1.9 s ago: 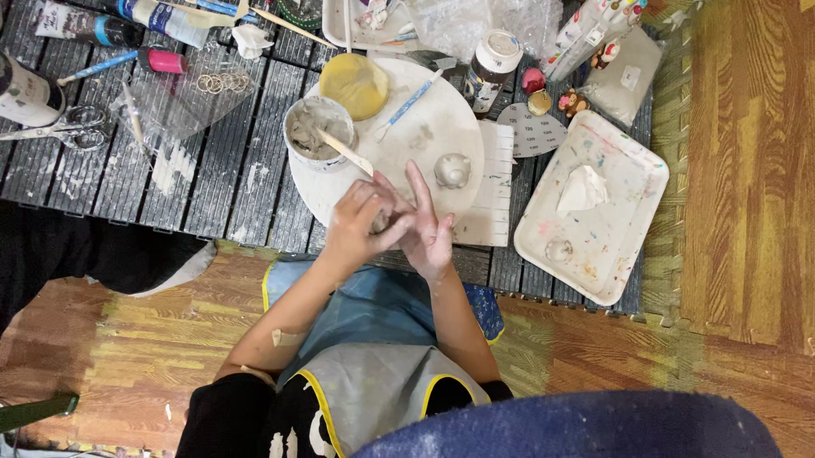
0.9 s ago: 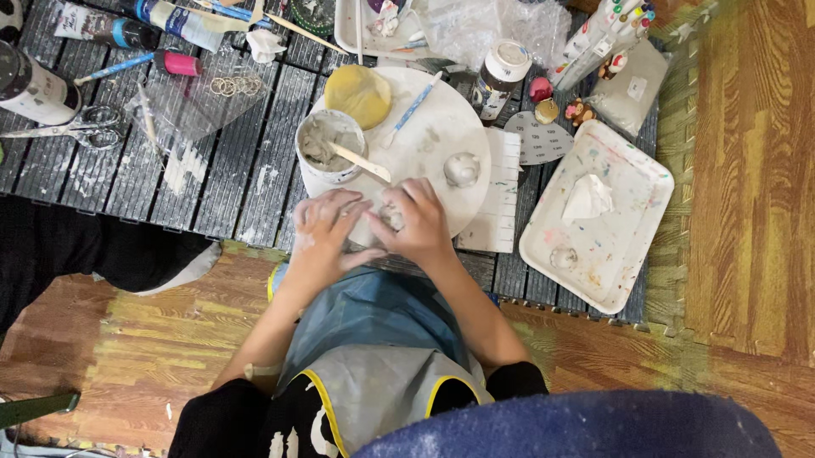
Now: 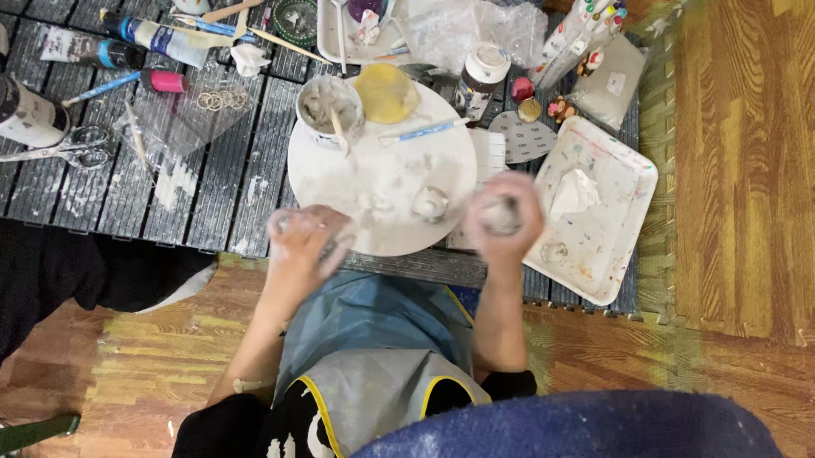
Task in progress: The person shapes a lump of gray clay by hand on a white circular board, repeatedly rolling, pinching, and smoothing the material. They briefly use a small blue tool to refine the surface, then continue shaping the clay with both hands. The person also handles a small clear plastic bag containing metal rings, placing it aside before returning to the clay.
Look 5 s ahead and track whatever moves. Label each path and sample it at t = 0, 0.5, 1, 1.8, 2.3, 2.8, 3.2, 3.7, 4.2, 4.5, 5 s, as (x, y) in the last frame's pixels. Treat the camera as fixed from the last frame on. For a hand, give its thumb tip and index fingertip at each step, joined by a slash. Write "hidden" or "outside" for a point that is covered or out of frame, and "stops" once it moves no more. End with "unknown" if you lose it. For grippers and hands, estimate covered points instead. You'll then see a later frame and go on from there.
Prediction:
large gray clay lump: (502, 215) (463, 178) (446, 219) stops
blue sculpting tool: (425, 131) (425, 131) (440, 151) (430, 165) (428, 207) (504, 228) (538, 235) (535, 240) (512, 235) (511, 234) (518, 225)
left hand: (348, 236)/(342, 218) (370, 238)/(369, 211) (369, 246)/(367, 216) (333, 221)/(328, 197) (368, 210)/(366, 184) (443, 208)/(447, 198) (446, 209)/(452, 198) (451, 232)/(447, 208) (452, 211)/(460, 203) (450, 207)/(459, 197) (431, 221)/(442, 204)
right hand: (477, 205)/(491, 194) (440, 180)/(466, 167) (462, 154)/(459, 144) (435, 178)/(440, 172) (430, 210)/(443, 202) (477, 234)/(490, 231) (494, 241)/(506, 237) (491, 249)/(503, 244) (483, 243)/(496, 241) (482, 242)/(494, 240) (492, 238)/(501, 232)

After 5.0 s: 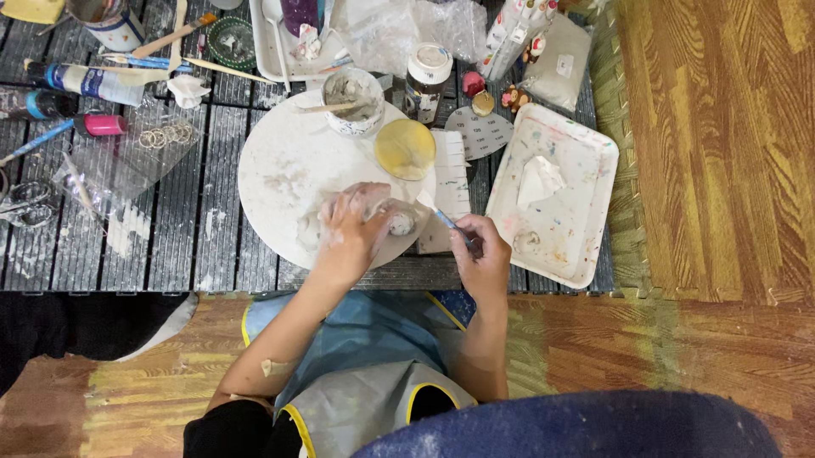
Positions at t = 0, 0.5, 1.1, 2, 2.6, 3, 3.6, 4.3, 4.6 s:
left hand: (387, 226)/(394, 208) (386, 231)/(394, 210) (404, 217)/(405, 203) (395, 200)/(394, 193) (398, 221)/(404, 200) (407, 220)/(410, 205) (403, 215)/(403, 199) (394, 208)/(393, 190) (405, 213)/(400, 200)

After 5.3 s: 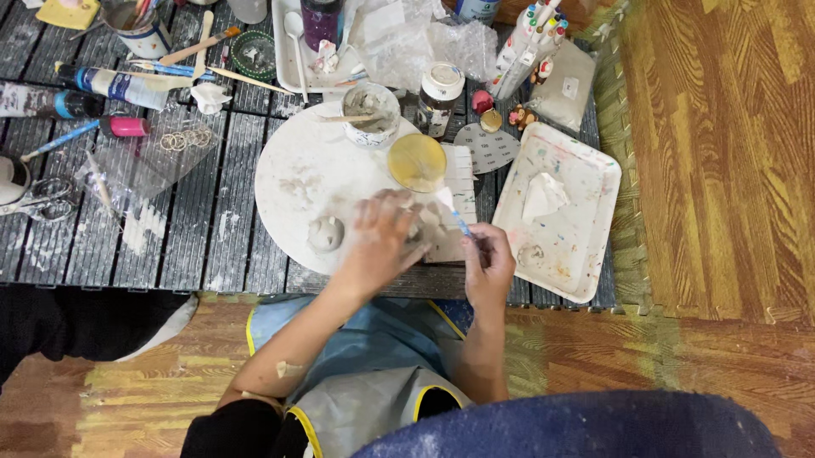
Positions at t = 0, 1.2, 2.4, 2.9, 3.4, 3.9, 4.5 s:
large gray clay lump: (424, 225) (371, 262) (303, 267) (307, 254) (312, 241) (318, 226) (346, 240)
blue sculpting tool: (460, 221) (390, 213) (299, 128) stops
white circular turntable board: (350, 190) (350, 190) (350, 190) (343, 181) (344, 180) (330, 187) (330, 187)
left hand: (421, 242)/(414, 210) (379, 280)/(377, 242) (322, 292)/(295, 241) (315, 273)/(299, 246) (300, 260)/(286, 233) (305, 256)/(294, 226) (363, 237)/(352, 222)
right hand: (465, 239)/(473, 230) (409, 226)/(408, 213) (299, 260)/(296, 235) (321, 207)/(326, 203) (309, 195)/(320, 191) (331, 231)/(328, 212) (363, 230)/(358, 223)

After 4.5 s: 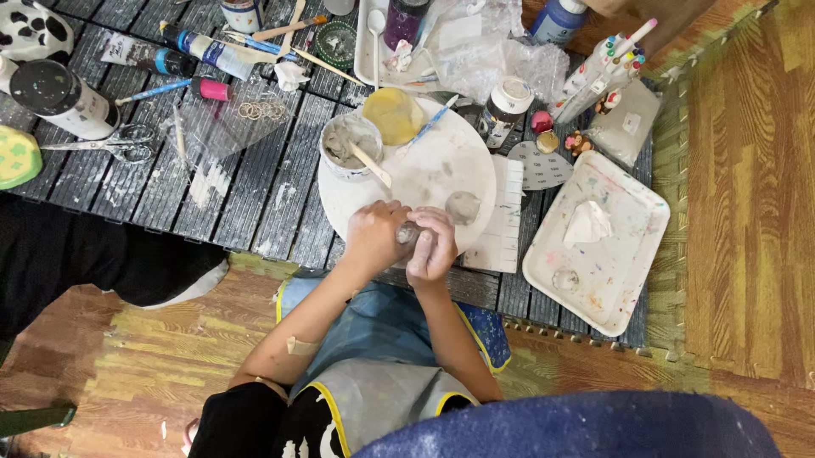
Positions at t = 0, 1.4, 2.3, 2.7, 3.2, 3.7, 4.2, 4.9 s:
large gray clay lump: (406, 234) (363, 225) (366, 226) (366, 224) (367, 242) (359, 245) (378, 239) (366, 249)
left hand: (416, 234)/(410, 218) (368, 247)/(361, 200) (367, 244)/(366, 202) (363, 235)/(364, 201) (397, 251)/(381, 223) (383, 242)/(368, 241) (392, 255)/(373, 212) (364, 258)/(360, 243)
right hand: (425, 228)/(421, 220) (398, 216)/(405, 211) (379, 232)/(378, 204) (381, 227)/(377, 200) (388, 235)/(392, 224) (405, 218)/(418, 207) (373, 259)/(380, 247) (351, 244)/(371, 238)

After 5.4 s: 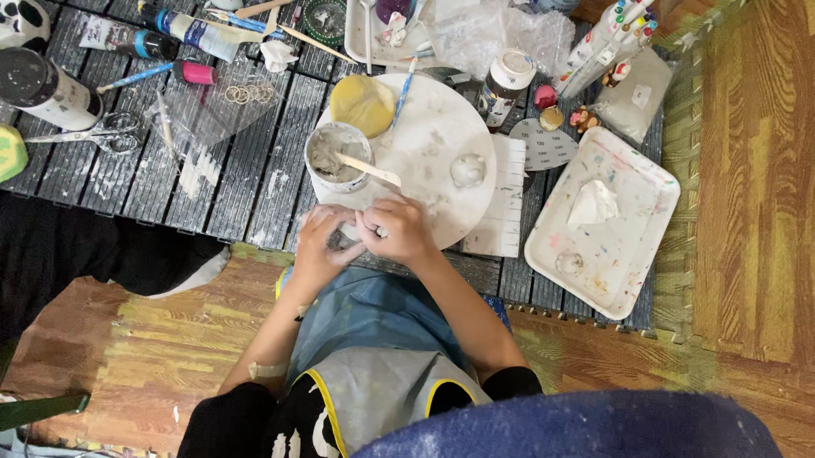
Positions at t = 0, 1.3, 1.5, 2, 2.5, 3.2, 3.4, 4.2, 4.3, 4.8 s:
large gray clay lump: (360, 230) (397, 205) (410, 199) (403, 215) (395, 207) (398, 194) (395, 194) (401, 196) (402, 198) (394, 201)
left hand: (368, 243)/(355, 222) (391, 236)/(377, 200) (406, 216)/(393, 185) (418, 233)/(399, 198) (402, 216)/(393, 205) (388, 218)/(387, 182) (388, 217)/(385, 182) (392, 223)/(387, 191) (393, 227)/(386, 195) (385, 213)/(381, 210)
right hand: (357, 216)/(371, 226) (412, 195)/(407, 179) (432, 199)/(420, 172) (415, 202)/(408, 196) (423, 203)/(417, 173) (402, 215)/(413, 177) (402, 211)/(411, 182) (408, 210)/(416, 182) (403, 210)/(416, 180) (405, 201)/(407, 207)

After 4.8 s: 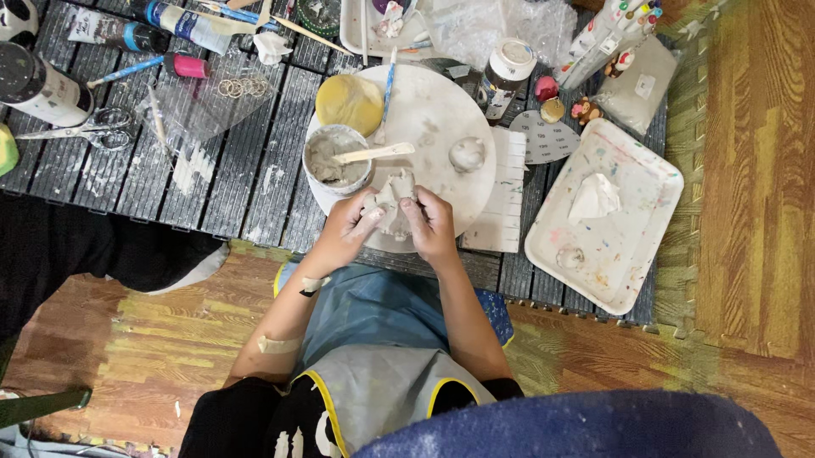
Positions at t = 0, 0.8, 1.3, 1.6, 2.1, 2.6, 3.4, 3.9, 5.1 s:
large gray clay lump: (393, 200) (393, 206) (393, 199) (395, 204) (385, 206) (397, 196) (410, 193) (400, 207) (400, 205)
left hand: (385, 212)/(380, 209) (393, 221)/(391, 211) (368, 209)/(381, 200) (374, 211)/(382, 210) (371, 204)/(380, 199) (376, 204)/(396, 180) (391, 213)/(391, 184) (404, 225)/(390, 198) (396, 223)/(395, 191)
right hand: (405, 199)/(406, 206) (410, 210)/(408, 192) (399, 215)/(411, 167) (408, 203)/(410, 176) (415, 205)/(408, 190) (405, 208)/(411, 176) (416, 196)/(425, 176) (390, 221)/(407, 175) (428, 193)/(415, 184)

